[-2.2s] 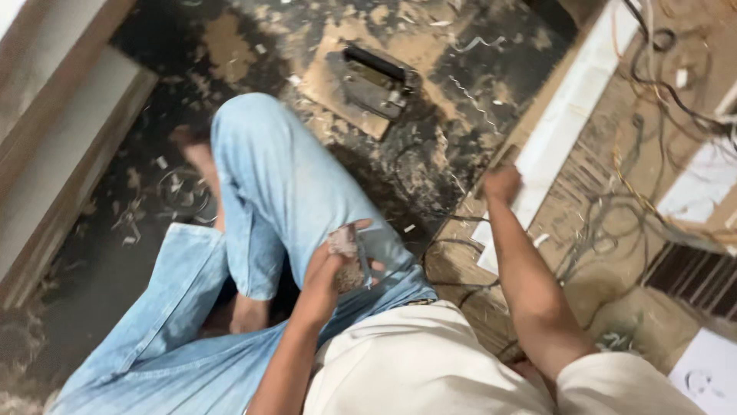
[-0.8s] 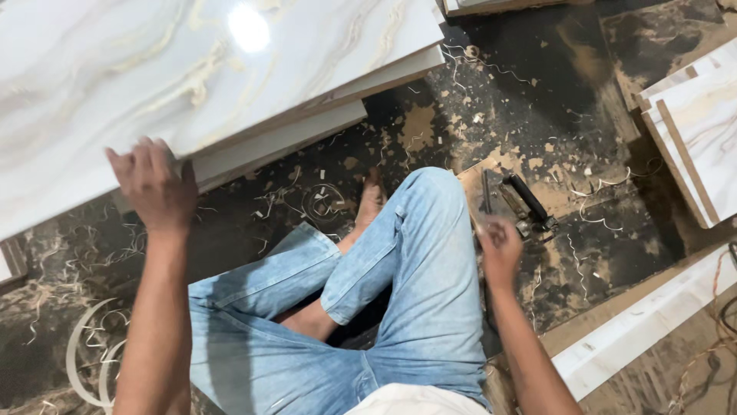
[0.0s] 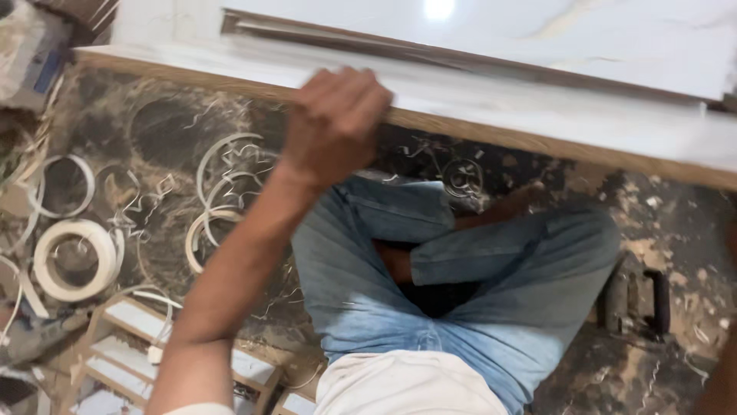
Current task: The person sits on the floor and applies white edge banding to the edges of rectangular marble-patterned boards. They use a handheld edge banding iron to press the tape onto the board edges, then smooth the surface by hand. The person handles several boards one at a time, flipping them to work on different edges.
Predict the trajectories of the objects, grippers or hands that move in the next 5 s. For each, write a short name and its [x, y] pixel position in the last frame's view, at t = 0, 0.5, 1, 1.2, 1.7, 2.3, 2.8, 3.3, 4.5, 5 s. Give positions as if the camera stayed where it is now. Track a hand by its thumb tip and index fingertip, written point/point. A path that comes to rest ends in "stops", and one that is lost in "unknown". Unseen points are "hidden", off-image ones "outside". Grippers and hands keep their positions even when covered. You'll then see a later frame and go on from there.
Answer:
long marble-patterned board: [438, 104] [437, 156] [452, 170] [449, 161] [435, 153] [436, 147] [429, 151] [416, 150] [428, 164] [435, 175]
white edge banding tape: [221, 202] [221, 202] [221, 202] [231, 205] [433, 149] [469, 160] [221, 183] [428, 176] [538, 161] [490, 170]
left hand: [360, 95]/[375, 107] [399, 139]/[404, 130] [218, 208]/[204, 211] [191, 188]/[198, 188] [350, 126]/[347, 123] [429, 158]/[431, 140] [65, 73]/[59, 53] [520, 169]/[514, 160] [397, 161]/[394, 139] [351, 165]/[341, 136]
right hand: [684, 176]/[702, 155] [612, 187]/[636, 179] [575, 194]/[615, 200] [563, 186]/[600, 181] [540, 175]/[572, 163] [532, 169]/[555, 147] [532, 171]/[552, 153] [551, 185]/[554, 156] [724, 193]/[729, 182] [681, 212]/[688, 192]

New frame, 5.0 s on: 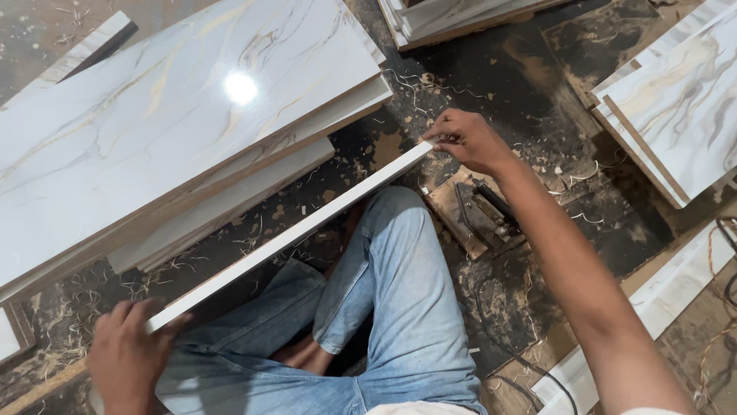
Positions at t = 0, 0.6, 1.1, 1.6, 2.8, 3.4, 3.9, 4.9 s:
long marble-patterned board: [242, 282] [224, 287] [263, 252] [265, 249] [267, 256] [263, 262] [267, 260] [271, 258]
metal iron with black handle: [488, 214] [488, 214] [488, 214] [488, 214] [488, 214] [493, 216] [510, 123] [464, 112]
white edge banding tape: [288, 235] [288, 227] [258, 240] [260, 235] [270, 238] [264, 240] [267, 241] [270, 241]
left hand: [187, 322]/[156, 309] [151, 327]/[141, 307] [23, 402]/[17, 388] [56, 382]/[1, 354] [437, 129]/[431, 132] [442, 126]/[431, 131] [442, 126]/[436, 131] [416, 146]/[416, 139]
right hand: [435, 149]/[425, 135] [460, 117]/[452, 107] [465, 109]/[457, 94] [465, 106]/[455, 95] [441, 124]/[435, 111] [473, 192]/[478, 203] [491, 73]/[510, 99] [451, 67]/[474, 95]

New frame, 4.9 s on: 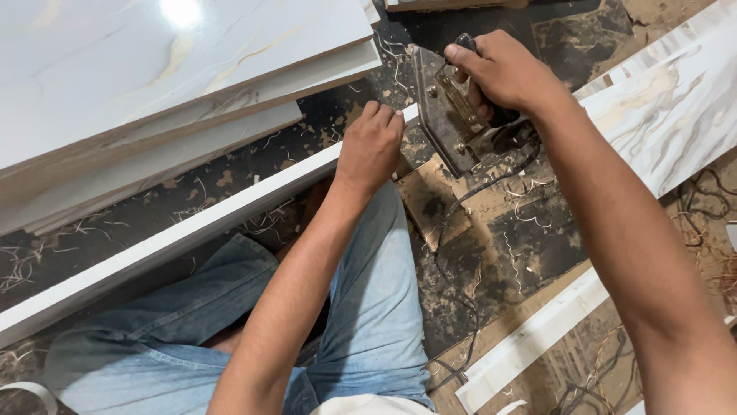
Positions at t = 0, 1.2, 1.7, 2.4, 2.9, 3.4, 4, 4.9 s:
long marble-patterned board: [213, 236] [137, 271] [120, 277] [254, 212] [268, 200] [105, 273] [83, 278] [61, 293]
metal iron with black handle: [464, 110] [320, 171] [289, 181] [366, 153] [441, 106] [375, 129] [207, 212] [21, 318]
white edge banding tape: [213, 216] [132, 255] [105, 265] [268, 181] [270, 174] [90, 259] outside outside
left hand: [394, 129]/[396, 121] [258, 195]/[256, 184] [239, 199]/[237, 202] [234, 202]/[232, 203] [228, 195]/[226, 197] [236, 195]/[231, 181] [185, 217]/[165, 218] [43, 288]/[8, 294]
right hand: [450, 49]/[467, 86] [282, 118]/[318, 136] [256, 128]/[297, 158] [325, 74]/[349, 112] [420, 8]/[427, 52] [354, 61]/[380, 95] [163, 152]/[214, 176] outside/[36, 259]

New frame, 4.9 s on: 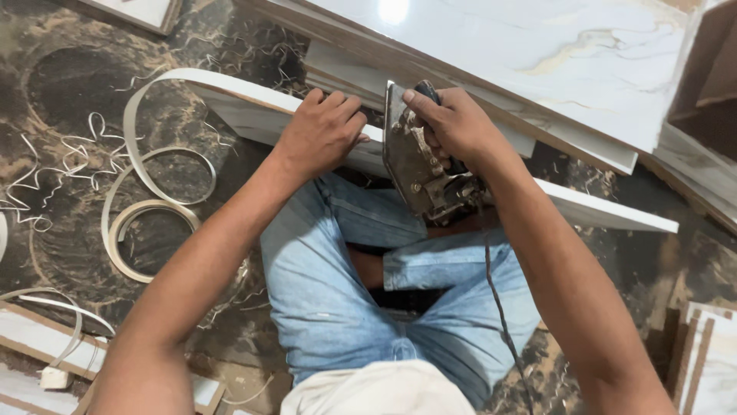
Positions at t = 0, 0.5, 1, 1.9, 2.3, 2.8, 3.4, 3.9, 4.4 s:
long marble-patterned board: [371, 152] [455, 172] [379, 168] [373, 166] [342, 159] [338, 158] [339, 157] [351, 166] [355, 164]
metal iron with black handle: [424, 159] [342, 136] [291, 124] [266, 116] [229, 103] [230, 101] [230, 102] [238, 108] [274, 117]
white edge banding tape: [230, 84] [162, 83] [119, 89] [220, 87] [106, 233] [105, 232] [109, 226] [132, 236] [183, 224]
left hand: [365, 141]/[352, 128] [284, 118]/[275, 102] [231, 103]/[220, 86] [226, 87]/[215, 98] [206, 77]/[225, 91] [199, 84]/[209, 60] [189, 84]/[198, 54] [215, 90]/[223, 75] [221, 96]/[216, 79]
right hand: [406, 92]/[428, 132] [309, 73]/[338, 112] [241, 55]/[278, 92] [218, 48]/[257, 84] [173, 30]/[222, 67] [170, 28]/[218, 66] [166, 29]/[214, 67] [174, 37]/[221, 82] [218, 44]/[255, 84]

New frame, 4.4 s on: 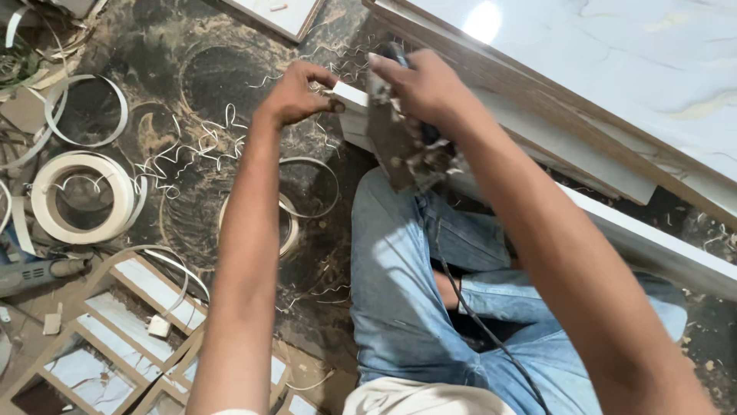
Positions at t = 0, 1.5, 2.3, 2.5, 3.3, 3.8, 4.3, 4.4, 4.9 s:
long marble-patterned board: [466, 184] [522, 199] [533, 195] [562, 212] [546, 217] [551, 214] [595, 225] [586, 223] [558, 219]
metal iron with black handle: [405, 129] [479, 158] [629, 226] [678, 247] outside [657, 380] [702, 382] stops
left hand: [354, 104]/[353, 88] [341, 93]/[348, 78] [438, 160]/[442, 131] [532, 204]/[529, 167] [529, 206]/[532, 174] [530, 206]/[551, 160] [543, 199]/[569, 162] [526, 201]/[544, 168] [545, 208]/[567, 174]
right hand: [374, 59]/[394, 97] [459, 89]/[475, 134] [642, 159]/[638, 202] [704, 183]/[688, 223] outside [680, 348]/[668, 363] [533, 208]/[585, 147] [512, 191]/[560, 139] [700, 294]/outside

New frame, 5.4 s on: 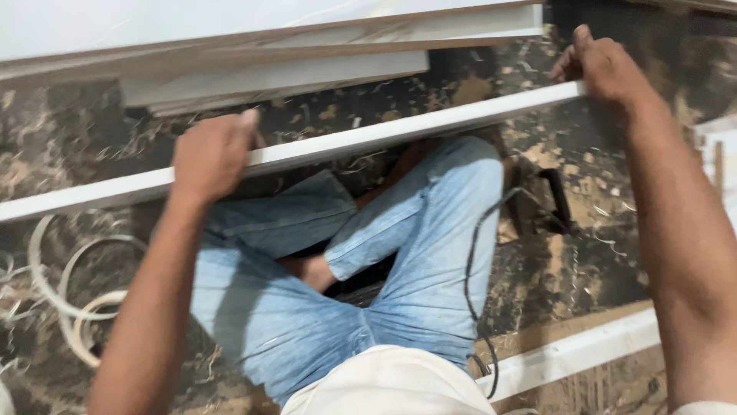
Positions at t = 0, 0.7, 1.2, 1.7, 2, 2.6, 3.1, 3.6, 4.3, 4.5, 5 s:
long marble-patterned board: [288, 159] [291, 155] [298, 157] [301, 157] [291, 158] [327, 134] [323, 124] [330, 118] [320, 124] [317, 139] [332, 145]
left hand: [253, 113]/[255, 149] [115, 139]/[107, 156] [63, 149]/[59, 162] [220, 124]/[214, 122] [205, 134]/[206, 123] [227, 100]/[211, 95] [307, 120]/[276, 82] [265, 126]/[249, 91] [260, 141]/[244, 107] [301, 146]/[275, 110] [317, 149]/[300, 109]
right hand: [573, 26]/[548, 76] [290, 95]/[321, 110] [283, 107]/[316, 115] [386, 81]/[404, 91] [545, 44]/[538, 50] outside/[554, 7] [462, 209]/[459, 202] [505, 342]/[516, 332] [453, 279]/[457, 265] [455, 268]/[463, 257] [467, 262]/[457, 257]

